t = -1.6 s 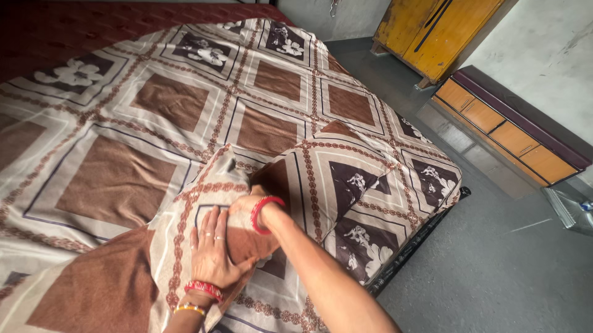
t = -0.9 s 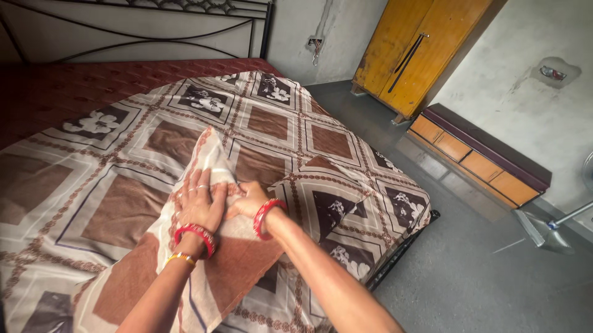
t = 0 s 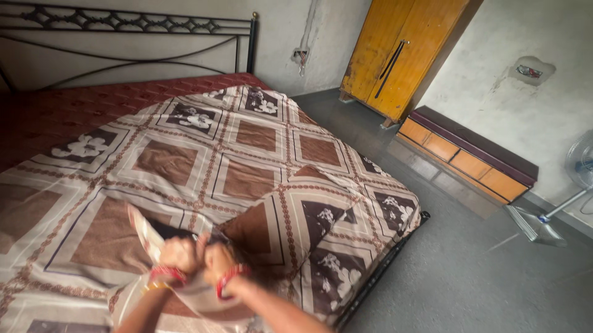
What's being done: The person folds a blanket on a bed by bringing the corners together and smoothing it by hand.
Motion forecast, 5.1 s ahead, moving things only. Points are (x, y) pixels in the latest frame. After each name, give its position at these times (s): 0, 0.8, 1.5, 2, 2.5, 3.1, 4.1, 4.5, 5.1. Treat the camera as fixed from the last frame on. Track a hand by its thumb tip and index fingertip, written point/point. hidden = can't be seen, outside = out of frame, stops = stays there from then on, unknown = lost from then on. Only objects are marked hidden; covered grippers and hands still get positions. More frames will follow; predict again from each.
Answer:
pillow in brown and cream patterned pillowcase: (190, 277) (212, 259) (220, 221) (225, 220) (239, 224) (229, 227) (180, 223) (207, 219) (216, 216)
left hand: (206, 236)/(196, 245) (236, 184)/(220, 198) (231, 224)/(214, 189) (213, 216)/(206, 216) (235, 200)/(229, 196) (230, 217)/(225, 197) (225, 202)/(216, 198) (163, 190)/(159, 184) (155, 167)/(156, 161)
right hand: (209, 265)/(214, 264) (218, 247)/(230, 229) (238, 163)/(246, 168) (256, 149)/(258, 153) (251, 192)/(244, 171) (248, 201)/(242, 193) (255, 203)/(254, 191) (272, 199)/(270, 185) (265, 201)/(268, 188)

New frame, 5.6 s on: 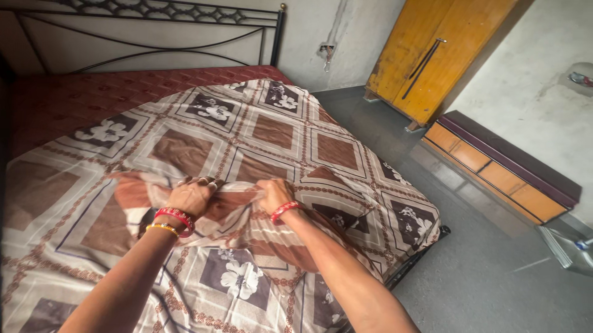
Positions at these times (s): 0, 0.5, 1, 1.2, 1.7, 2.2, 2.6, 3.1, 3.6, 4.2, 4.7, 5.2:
pillow in brown and cream patterned pillowcase: (222, 220) (206, 217) (202, 219) (198, 219) (199, 218) (203, 219) (215, 227) (204, 232) (210, 227) (218, 225) (223, 224) (221, 216)
left hand: (213, 198)/(215, 185) (213, 185)/(213, 175) (195, 183)/(188, 168) (183, 176)/(177, 171) (165, 183)/(160, 179) (162, 193)/(154, 195) (202, 199)/(200, 193) (186, 206)/(179, 193) (186, 216)/(176, 202) (205, 175)/(202, 170) (243, 178)/(229, 155) (219, 163)/(218, 155)
right hand: (267, 196)/(259, 184) (255, 193)/(257, 176) (262, 185)/(261, 186) (259, 186)/(259, 181) (259, 176)/(251, 174) (246, 173)/(237, 164) (236, 185)/(228, 183) (258, 197)/(259, 194) (228, 164)/(226, 164) (249, 177)/(246, 156) (249, 152)/(244, 149) (259, 173)/(256, 152)

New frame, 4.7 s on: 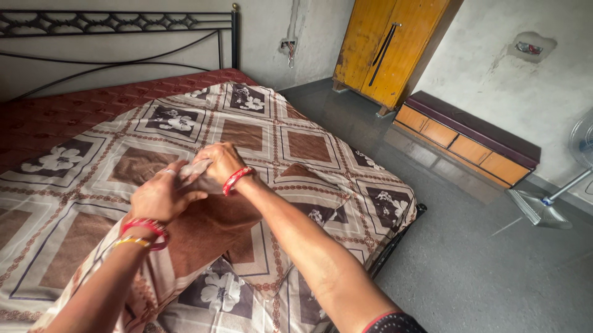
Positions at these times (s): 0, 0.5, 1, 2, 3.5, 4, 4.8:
pillow in brown and cream patterned pillowcase: (181, 245) (179, 235) (179, 224) (168, 229) (165, 233) (160, 226) (147, 224)
left hand: (198, 192)/(180, 170) (170, 179)/(167, 172) (134, 159)/(138, 148) (89, 182)/(91, 163) (86, 178)/(89, 162) (82, 175)/(82, 152) (72, 159)/(68, 139)
right hand: (202, 164)/(195, 161) (219, 184)/(212, 162) (222, 155)/(208, 140) (240, 161)/(235, 156) (121, 188)/(116, 160) (183, 182)/(208, 189) (182, 173)/(177, 181)

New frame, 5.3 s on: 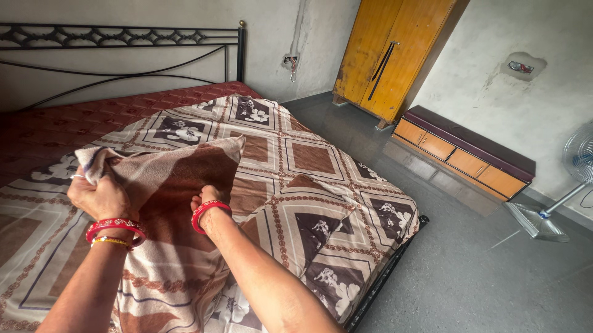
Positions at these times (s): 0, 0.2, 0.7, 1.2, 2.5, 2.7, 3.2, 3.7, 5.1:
pillow in brown and cream patterned pillowcase: (167, 236) (170, 233) (172, 232) (194, 241) (187, 269) (193, 270) (177, 263) (170, 237) (175, 220)
left hand: (104, 161)/(105, 150) (107, 162)/(108, 151) (117, 166)/(116, 149) (194, 172)/(194, 163) (192, 212)/(189, 206) (204, 222)/(205, 211) (218, 234)/(207, 223) (185, 202)/(183, 206) (137, 156)/(130, 153)
right hand: (205, 188)/(204, 190) (206, 187)/(206, 190) (158, 197)/(188, 176) (161, 205)/(161, 199) (170, 248)/(182, 243) (177, 247)/(182, 253) (218, 215)/(203, 221) (231, 198)/(223, 210) (233, 183)/(240, 181)

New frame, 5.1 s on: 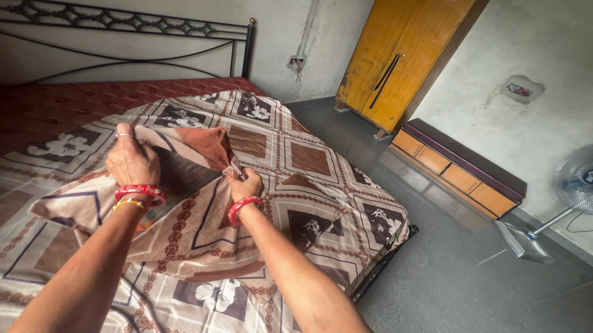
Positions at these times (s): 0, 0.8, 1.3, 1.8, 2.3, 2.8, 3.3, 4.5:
pillow in brown and cream patterned pillowcase: (171, 203) (196, 197) (204, 194) (197, 223) (198, 232) (193, 241) (190, 250) (159, 243)
left hand: (141, 138)/(134, 134) (191, 123)/(187, 114) (205, 120)/(204, 111) (210, 150)/(212, 151) (211, 192)/(210, 180) (168, 214)/(173, 203) (180, 220)/(170, 205) (81, 191)/(46, 212)
right hand: (230, 174)/(237, 173) (207, 242)/(218, 231) (203, 193)/(202, 185) (207, 188)/(213, 184) (225, 181)/(219, 175) (211, 192)/(215, 193) (225, 246)/(225, 232) (219, 200)/(225, 198)

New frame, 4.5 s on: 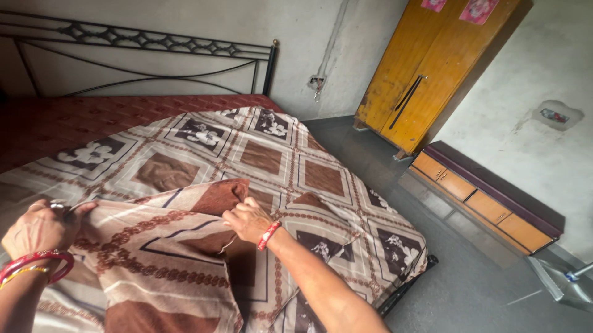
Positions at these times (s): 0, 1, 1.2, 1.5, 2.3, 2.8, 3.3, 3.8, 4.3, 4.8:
pillow in brown and cream patterned pillowcase: (162, 264) (153, 293) (153, 280) (162, 277) (168, 284) (158, 287) (186, 300) (199, 264) (222, 227) (231, 230)
left hand: (94, 207)/(60, 225) (44, 189)/(40, 186) (48, 157)/(44, 153) (69, 158)/(57, 160) (160, 252)/(165, 223) (189, 227)/(181, 211) (222, 272)/(215, 256) (197, 218)/(199, 217) (160, 235)/(167, 237) (168, 247)/(193, 245)
right hand: (225, 224)/(231, 222) (200, 245)/(228, 233) (213, 244)/(241, 230) (216, 233)/(229, 229) (213, 227)/(234, 226) (200, 198)/(217, 217) (229, 231)/(229, 230) (224, 211)/(238, 201) (250, 195)/(253, 190) (242, 186)/(247, 182)

